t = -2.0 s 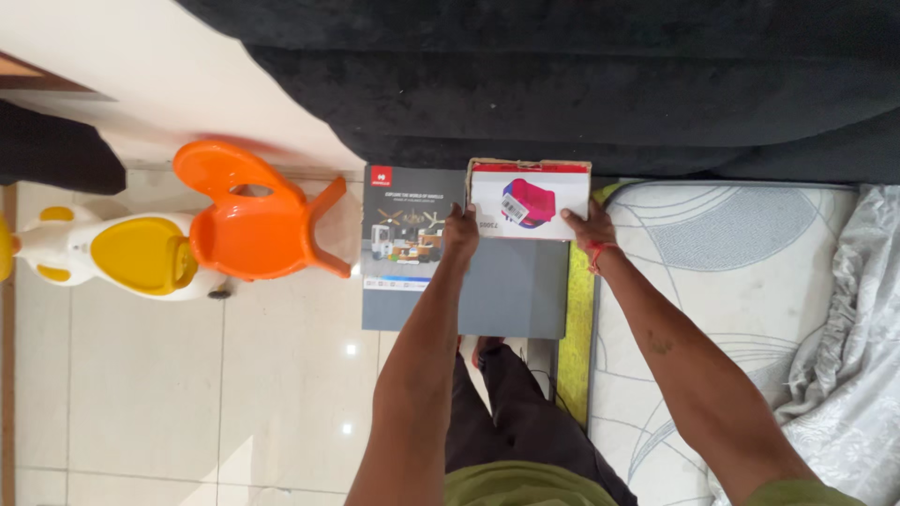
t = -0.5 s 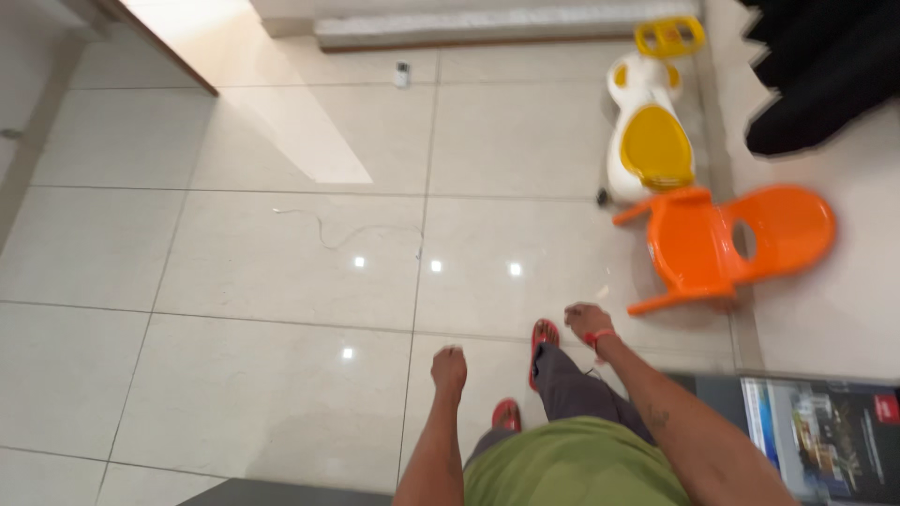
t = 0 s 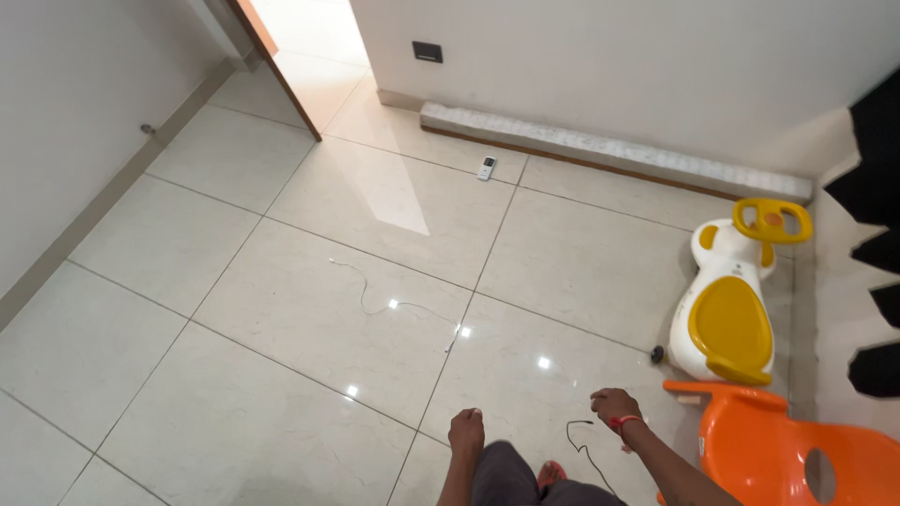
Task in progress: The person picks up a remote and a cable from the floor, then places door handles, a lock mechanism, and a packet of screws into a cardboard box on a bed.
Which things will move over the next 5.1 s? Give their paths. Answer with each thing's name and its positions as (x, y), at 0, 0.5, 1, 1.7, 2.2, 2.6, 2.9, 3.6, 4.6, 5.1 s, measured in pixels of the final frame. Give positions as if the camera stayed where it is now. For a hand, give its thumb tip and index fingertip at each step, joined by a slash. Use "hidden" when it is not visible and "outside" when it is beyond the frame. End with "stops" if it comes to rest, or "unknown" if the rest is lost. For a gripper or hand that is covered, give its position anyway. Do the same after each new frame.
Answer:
white remote control: (487, 169) (487, 169) (487, 169) (487, 169) (487, 169) (487, 169) (487, 169) (493, 162) (455, 97) (441, 77)
left hand: (478, 406)/(477, 407) (444, 280)/(449, 288) (455, 166)/(461, 177) (447, 97)/(449, 107) (433, 59)/(434, 69) (448, 66)/(449, 75) (458, 82)/(459, 89) (478, 151)/(476, 153) (438, 76)/(435, 81) (434, 54)/(430, 62)
right hand: (591, 403)/(586, 397) (539, 241)/(538, 242) (528, 144)/(526, 151) (498, 69)/(495, 77) (478, 41)/(476, 48) (487, 62)/(486, 69) (487, 99)/(488, 104) (487, 154)/(490, 157) (447, 72)/(446, 80) (432, 44)/(429, 52)

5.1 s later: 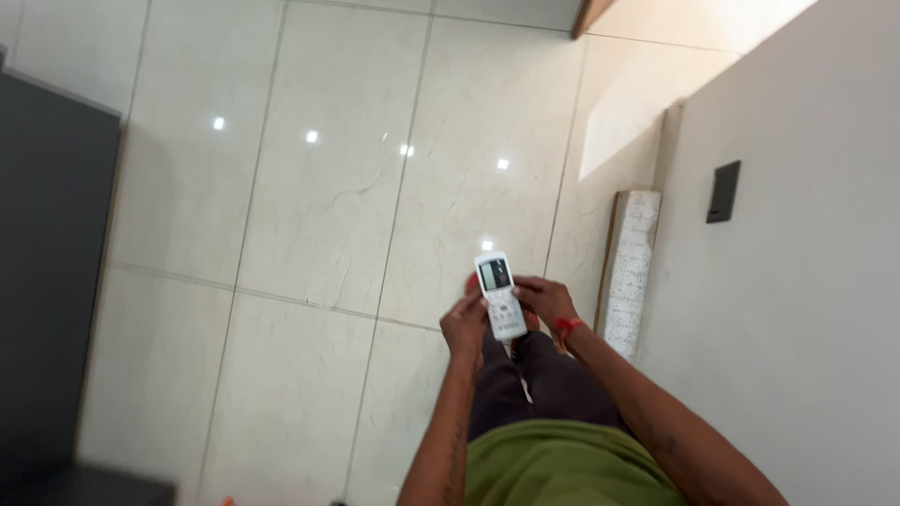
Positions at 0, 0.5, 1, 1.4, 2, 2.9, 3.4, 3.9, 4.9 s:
white remote control: (499, 295) (398, 355) (297, 451) (215, 486) outside outside outside outside outside
left hand: (483, 301)/(481, 290) (384, 386)/(374, 372) (280, 499)/(272, 484) outside outside outside outside outside outside
right hand: (515, 289)/(510, 281) (401, 359)/(393, 343) (289, 463)/(284, 450) (192, 496)/(189, 490) outside outside outside outside outside

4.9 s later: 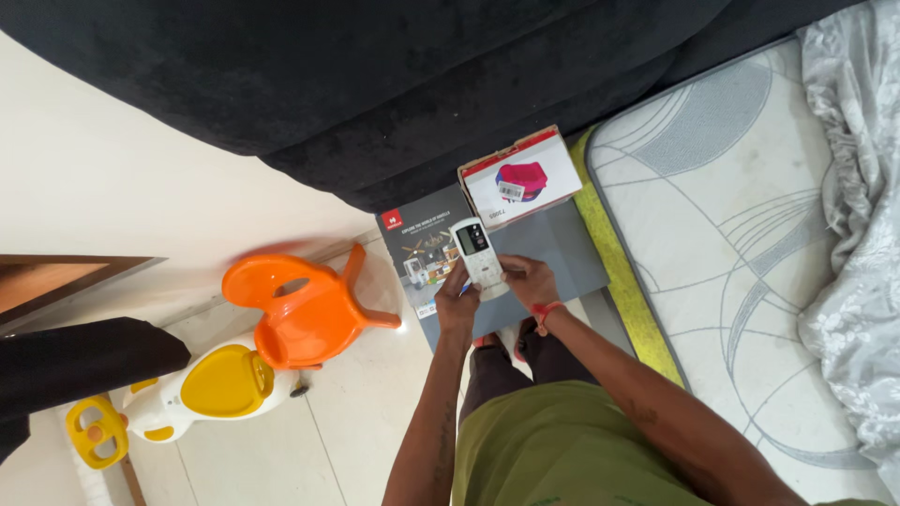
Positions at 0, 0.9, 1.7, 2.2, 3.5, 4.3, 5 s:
white remote control: (478, 257) (555, 168) (556, 160) (559, 160) (559, 160) hidden hidden
left hand: (477, 285)/(465, 256) (546, 196)/(541, 170) (553, 193)/(548, 163) (541, 227)/(533, 206) outside outside outside
right hand: (504, 274)/(498, 256) (581, 177)/(576, 159) (574, 195)/(576, 154) (587, 213)/(597, 178) (477, 435)/(470, 430) outside outside

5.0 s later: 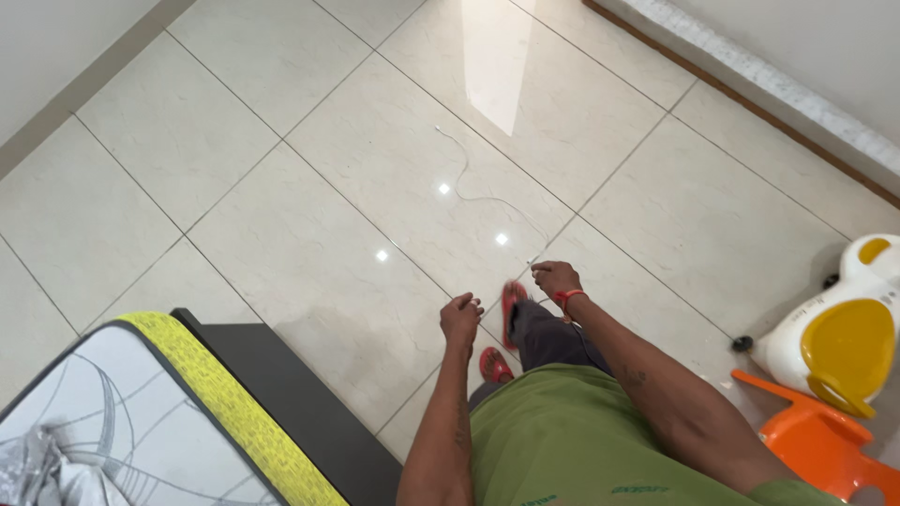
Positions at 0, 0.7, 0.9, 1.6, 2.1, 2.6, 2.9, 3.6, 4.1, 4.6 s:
white USB cable: (470, 198) (470, 198) (470, 198) (470, 198) (470, 198) (464, 194) (450, 144) (454, 83) (505, 64) (574, 68)
left hand: (472, 304)/(470, 295) (443, 173)/(443, 171) (435, 142)/(436, 142) (436, 112)/(436, 114) (441, 157)/(442, 160) (437, 154)/(439, 156) (430, 136)/(439, 140) (436, 32)/(442, 38) outside (587, 19)/(594, 22)
right hand: (537, 273)/(532, 269) (505, 159)/(503, 162) (493, 132)/(492, 137) (464, 123)/(465, 127) (464, 159)/(474, 152) (448, 153)/(445, 157) (439, 99)/(439, 101) (496, 18)/(492, 21) (533, 60)/(526, 62) (575, 32)/(583, 41)

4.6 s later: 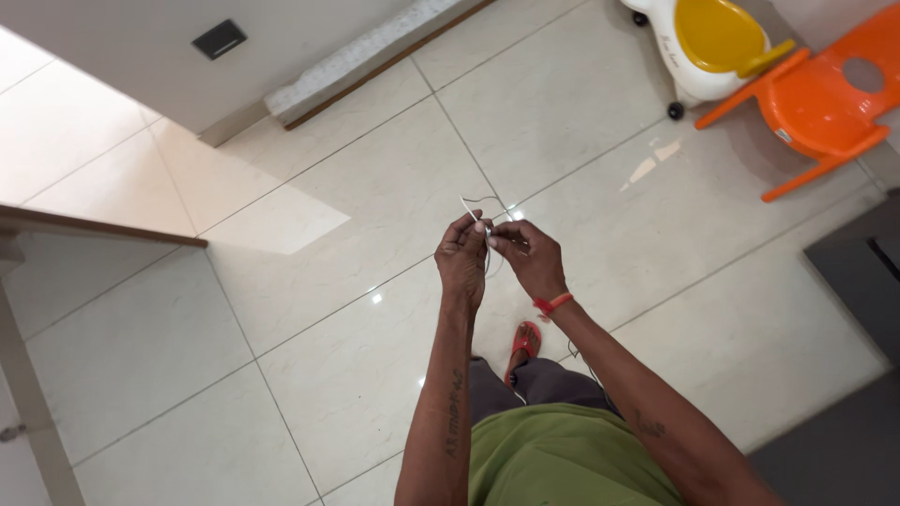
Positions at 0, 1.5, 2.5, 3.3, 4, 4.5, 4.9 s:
white USB cable: (484, 232) (511, 164) (753, 180) (837, 163) (878, 134) outside outside
left hand: (480, 224)/(478, 214) (490, 84)/(495, 83) (848, 145)/(849, 136) outside outside outside outside
right hand: (492, 241)/(496, 232) (612, 272)/(607, 276) (867, 181)/(862, 170) outside outside outside outside

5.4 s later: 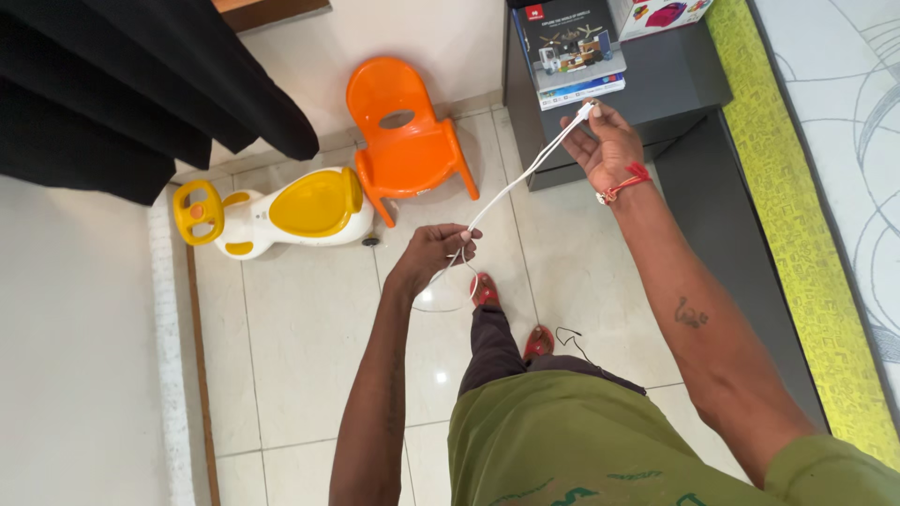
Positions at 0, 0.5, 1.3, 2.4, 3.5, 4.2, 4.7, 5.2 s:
white USB cable: (478, 218) (493, 72) outside outside outside outside outside outside
left hand: (466, 233)/(475, 237) (495, 80)/(496, 88) (581, 4)/(582, 6) outside outside outside outside outside
right hand: (594, 106)/(588, 103) (512, 65)/(516, 61) outside outside outside outside outside outside

